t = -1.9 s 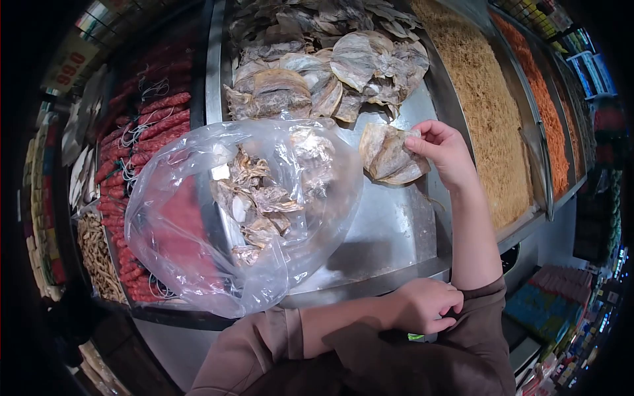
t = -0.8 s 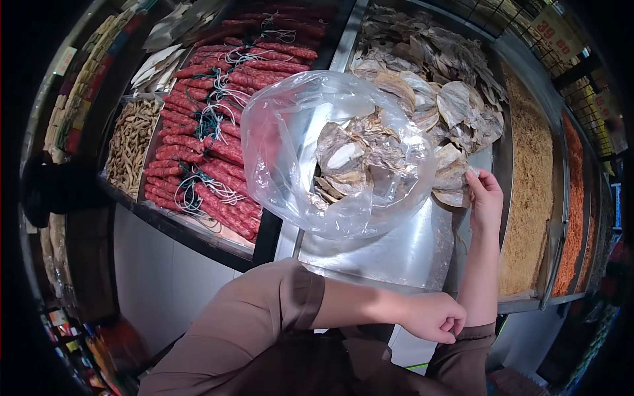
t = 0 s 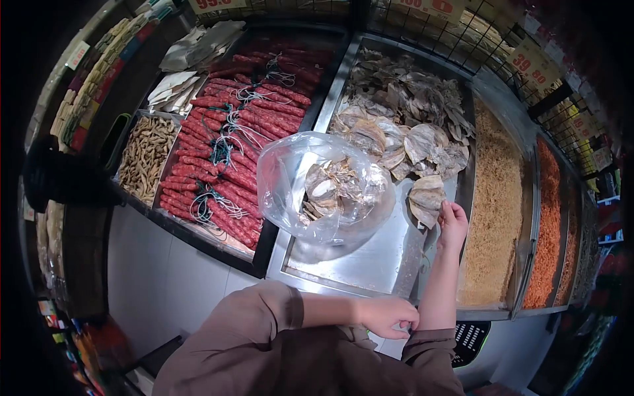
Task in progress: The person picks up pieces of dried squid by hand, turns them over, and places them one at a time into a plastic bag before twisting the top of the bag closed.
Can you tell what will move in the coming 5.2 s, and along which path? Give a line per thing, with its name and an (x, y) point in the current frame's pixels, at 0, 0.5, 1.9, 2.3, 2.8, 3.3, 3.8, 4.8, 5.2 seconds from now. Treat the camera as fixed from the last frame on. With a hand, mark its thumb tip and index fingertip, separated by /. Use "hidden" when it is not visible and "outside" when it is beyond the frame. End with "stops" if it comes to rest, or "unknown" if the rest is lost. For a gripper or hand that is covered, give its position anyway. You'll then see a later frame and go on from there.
clear plastic bag of dried squid: (325, 190) (325, 190) (352, 191) (348, 195) (339, 195) (338, 216) (341, 204) (343, 216) (341, 226)
flat dried squid piece: (427, 200) (402, 216) (333, 196) (333, 196) hidden hidden hidden hidden hidden
left hand: (404, 337)/(410, 328) (275, 245)/(259, 224) (312, 218)/(319, 168) (297, 226)/(295, 169) (288, 227)/(299, 167) (279, 292)/(251, 154) (318, 209)/(324, 191) (321, 214)/(322, 210) (304, 247)/(319, 173)
right hand: (445, 201)/(444, 203) (433, 223)/(436, 219) (392, 216)/(396, 160) (400, 215)/(404, 158) (397, 238)/(406, 202) (369, 286)/(462, 233) (359, 238)/(375, 213) (359, 239)/(379, 218) (338, 280)/(393, 213)

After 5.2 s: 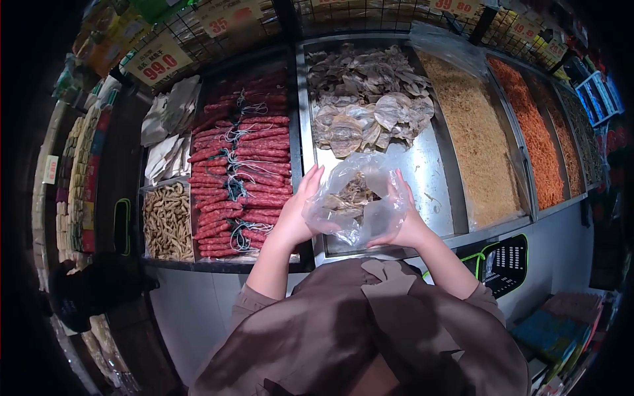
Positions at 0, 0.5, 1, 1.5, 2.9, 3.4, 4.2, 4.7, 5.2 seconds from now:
left hand: (334, 227)/(322, 169) (352, 205)/(347, 199) (350, 207)/(343, 195) (353, 228)/(344, 186) (354, 197)/(351, 187) (344, 200)/(343, 184) (339, 219)/(319, 181) (331, 221)/(326, 190) (339, 216)/(334, 188)
right hand: (370, 241)/(386, 174) (364, 208)/(365, 188) (365, 203)/(363, 180) (362, 223)/(378, 167) (382, 208)/(384, 185) (379, 224)/(382, 201) (359, 223)/(368, 182) (362, 215)/(363, 191) (362, 213)/(361, 192)

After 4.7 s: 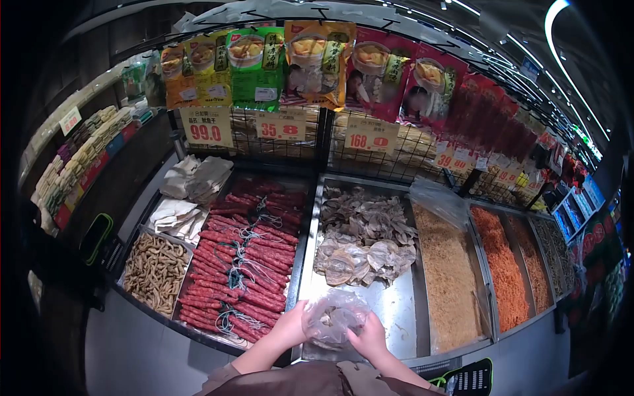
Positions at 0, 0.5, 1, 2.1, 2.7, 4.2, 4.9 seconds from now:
left hand: (318, 330)/(320, 306) (327, 327)/(329, 306) (309, 339)/(299, 316) (309, 349)/(304, 332) (307, 349)/(301, 332) unknown
right hand: (345, 330)/(350, 312) (346, 328)/(348, 313) (369, 341)/(392, 318) unknown

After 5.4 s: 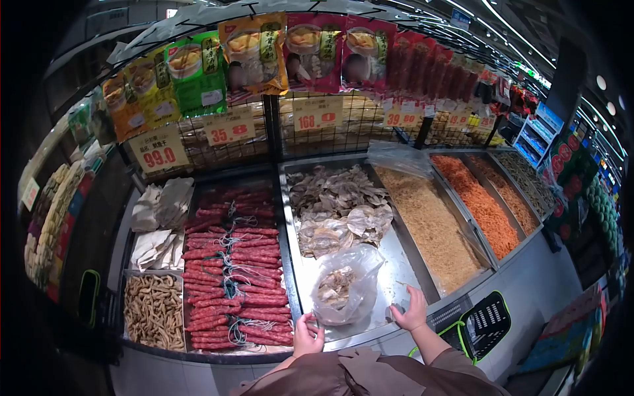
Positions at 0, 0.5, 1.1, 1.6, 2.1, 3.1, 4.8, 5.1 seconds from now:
right hand: (392, 308)/(408, 287) (393, 308)/(409, 288) (392, 307)/(409, 287) (392, 307)/(408, 287) (393, 310)/(409, 283) (405, 306)/(418, 280) (404, 307)/(417, 281) unknown

